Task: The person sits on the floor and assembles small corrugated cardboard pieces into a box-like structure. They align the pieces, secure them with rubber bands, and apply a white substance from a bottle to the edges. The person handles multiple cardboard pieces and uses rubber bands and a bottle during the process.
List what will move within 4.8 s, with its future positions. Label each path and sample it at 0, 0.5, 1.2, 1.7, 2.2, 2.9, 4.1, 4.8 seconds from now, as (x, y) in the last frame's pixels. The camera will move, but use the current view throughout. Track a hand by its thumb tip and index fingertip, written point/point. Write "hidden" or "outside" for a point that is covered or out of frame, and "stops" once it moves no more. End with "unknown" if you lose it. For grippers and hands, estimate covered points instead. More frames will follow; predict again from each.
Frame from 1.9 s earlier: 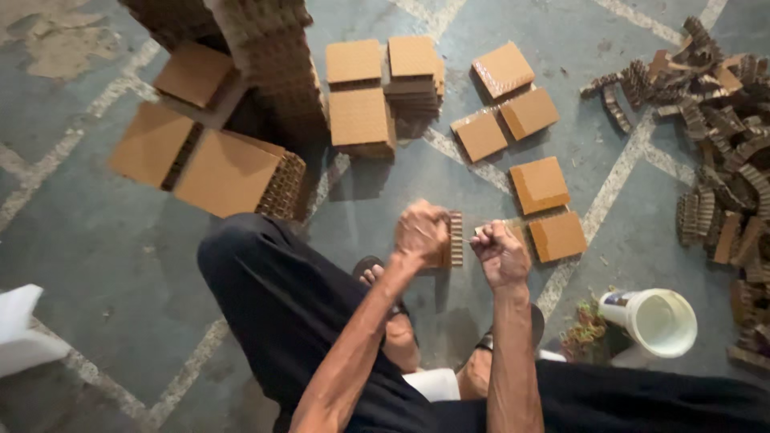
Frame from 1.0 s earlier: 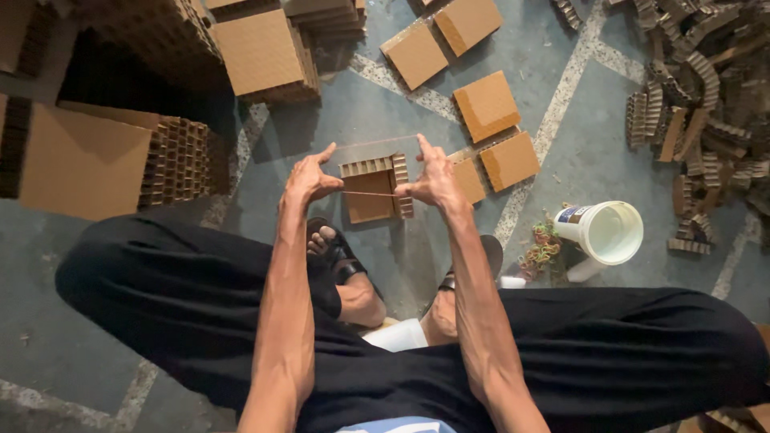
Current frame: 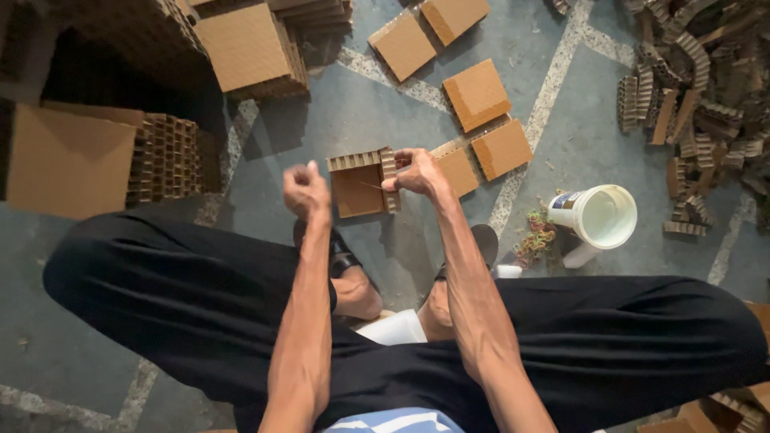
three-panel honeycomb cardboard corner: (363, 183) (374, 178) (347, 193) (343, 158) (343, 165) (486, 237) (344, 264) (317, 272)
thin pink rubber band: (368, 184) hidden hidden hidden hidden (433, 211) (437, 203) (427, 206)
left hand: (321, 165)/(310, 167) (391, 172)/(351, 121) (388, 171)/(356, 131) (425, 176)/(395, 142) (387, 136)/(378, 133) (386, 174)/(395, 166) (403, 186)/(376, 154) (393, 191)/(377, 163)
right hand: (388, 184)/(393, 158) (391, 232)/(400, 188) (383, 199)/(397, 189) (399, 175)/(435, 168) (422, 184)/(421, 142) (624, 268)/(600, 118) (537, 238)/(520, 132) (539, 231)/(523, 133)

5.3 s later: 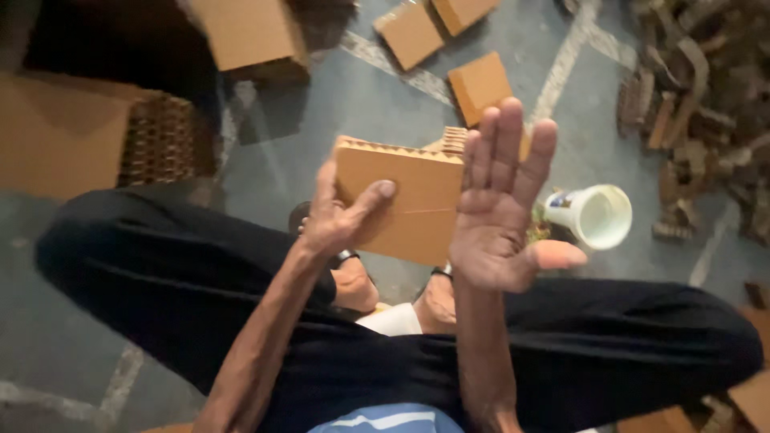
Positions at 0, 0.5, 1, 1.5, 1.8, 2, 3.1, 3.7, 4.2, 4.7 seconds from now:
three-panel honeycomb cardboard corner: (402, 200) (396, 201) (387, 196) (401, 209) (413, 210) (413, 215) (406, 194) (421, 213) (415, 212) (418, 223)
thin pink rubber band: (423, 212) (422, 210) (407, 202) (425, 218) (435, 221) (440, 223) (426, 197) (442, 229) (438, 230) (438, 240)
left hand: (388, 187)/(378, 164) (389, 184)/(379, 164) (370, 172)/(370, 157) (390, 189)/(384, 173) (402, 192)/(391, 171) (406, 194)/(395, 172) (387, 167)/(384, 154) (411, 196)/(402, 174) (409, 198)/(399, 172) (410, 207)/(402, 184)
right hand: (581, 264)/(551, 128) (573, 261)/(539, 128) (570, 275)/(532, 142) (601, 252)/(572, 125) (597, 239)/(589, 101) (586, 229)/(574, 98) (523, 243)/(518, 136) (528, 201)/(513, 122) (533, 147)/(537, 108) (530, 148)/(528, 111)

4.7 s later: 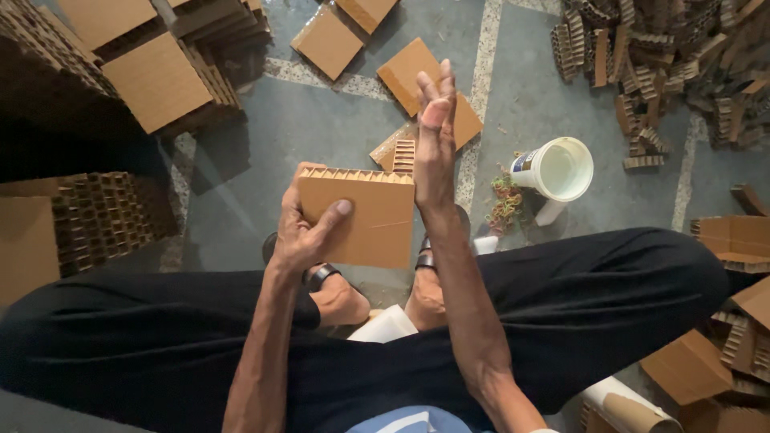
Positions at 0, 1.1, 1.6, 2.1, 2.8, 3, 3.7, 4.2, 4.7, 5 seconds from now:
three-panel honeycomb cardboard corner: (360, 214) (338, 192) (352, 199) (355, 202) (321, 145) (354, 144) (368, 138) (421, 130) hidden hidden
thin pink rubber band: (385, 225) (350, 195) (365, 202) (371, 209) (322, 135) (333, 141) (375, 162) hidden hidden hidden
left hand: (347, 201)/(335, 181) (307, 176)/(318, 163) (326, 184)/(330, 169) (335, 183)/(337, 171) (302, 159)/(313, 155) (296, 170)/(315, 171) (279, 162)/(292, 150) (274, 165)/(283, 157) (300, 167)/(303, 159) (307, 176)/(304, 170)
right hand: (442, 108)/(437, 70) (378, 149)/(421, 93) (402, 130)/(438, 82) (408, 119)/(439, 72) (342, 194)/(368, 164) (378, 173)/(376, 176) (401, 179)/(388, 172) (495, 170)/(482, 177) (483, 106)/(497, 84) (441, 141)/(467, 107)

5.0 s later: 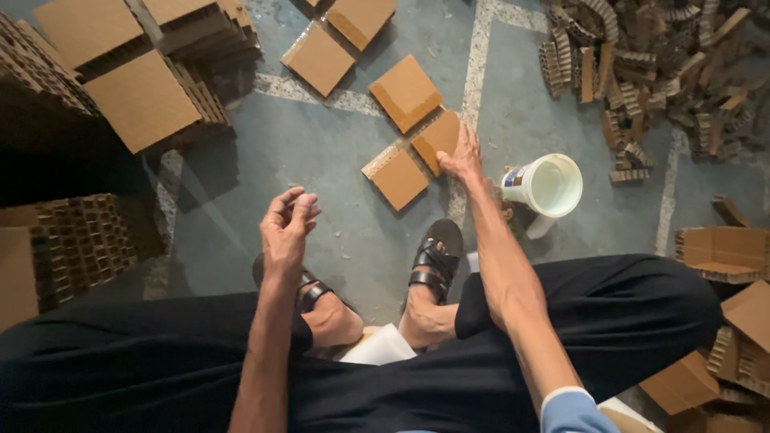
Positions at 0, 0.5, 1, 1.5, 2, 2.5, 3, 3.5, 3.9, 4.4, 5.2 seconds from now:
three-panel honeycomb cardboard corner: (413, 132) (328, 205) (326, 189) (311, 166) (311, 149) (316, 160) (335, 173) (350, 182) (364, 181) (383, 174) (388, 191)
left hand: (305, 198)/(302, 191) (325, 216)/(285, 235) (343, 224)/(292, 219) (359, 222)/(308, 203) (333, 193)/(277, 180) (333, 172)/(326, 159) (352, 192)/(356, 169) (360, 188)/(359, 166) (356, 181)/(361, 165) (371, 179)/(364, 161) (371, 184)/(362, 167)
right hand: (440, 153)/(465, 119) (403, 171)/(424, 154) (387, 195)/(409, 181) (374, 192)/(384, 174) (370, 198)/(375, 179) (372, 200)/(377, 184) (371, 203)/(380, 184) (370, 203)/(382, 181) (366, 196)/(383, 181) (370, 186)/(380, 182) (470, 166)/(484, 170)

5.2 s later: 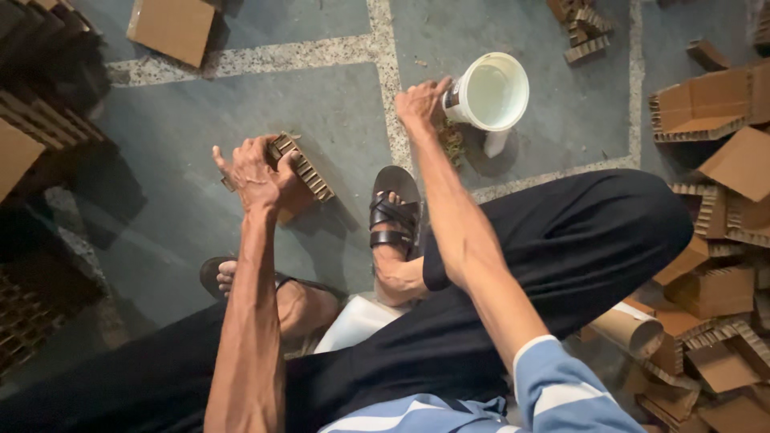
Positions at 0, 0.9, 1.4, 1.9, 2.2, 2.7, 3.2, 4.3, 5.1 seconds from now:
three-panel honeycomb cardboard corner: (289, 178) (288, 180) (281, 191) (282, 188) (283, 188) (284, 185) (283, 182) (284, 181) (275, 194)
thin yellow rubber band: hidden (292, 147) (284, 145) (279, 146) (281, 150) (286, 154) (300, 156) hidden (264, 205)
left hand: (293, 155)/(277, 139) (287, 156)/(272, 141) (282, 151)/(280, 142) (268, 144)/(267, 143) (270, 143)/(268, 144) (276, 149)/(274, 148) (285, 149)/(252, 127) (291, 166)/(244, 116) (219, 187)/(201, 168)
right hand: (406, 93)/(423, 92) (320, 151)/(296, 129) (320, 159)/(295, 141) (309, 159)/(290, 144) (295, 154)/(292, 146) (310, 161)/(299, 156) (305, 147)/(287, 120) (291, 168)/(259, 122) (286, 203)/(266, 149)

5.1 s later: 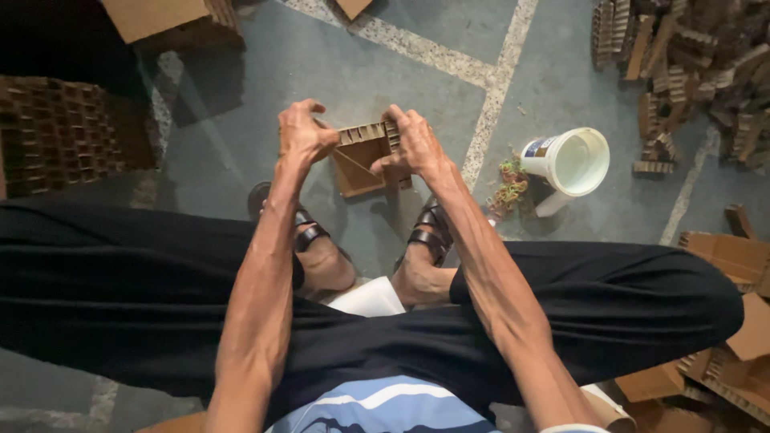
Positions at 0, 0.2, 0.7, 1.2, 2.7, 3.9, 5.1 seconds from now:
three-panel honeycomb cardboard corner: (368, 156) (364, 156) (366, 155) (367, 146) (390, 164) (395, 213) (397, 219)
thin yellow rubber band: (354, 161) (350, 166) (355, 168) hidden (388, 177) (405, 217) (401, 230)
left hand: (325, 127)/(317, 105) (316, 140)/(311, 121) (286, 109)/(285, 131) (397, 150)/(374, 158) (353, 162)/(361, 150) (390, 187)/(363, 193) (385, 182)/(360, 187)
right hand: (376, 168)/(386, 116) (373, 170)/(385, 117) (369, 164)/(403, 86) (397, 149)/(423, 108) (424, 132)/(427, 123) (468, 130)/(480, 91) (464, 118)/(497, 76)

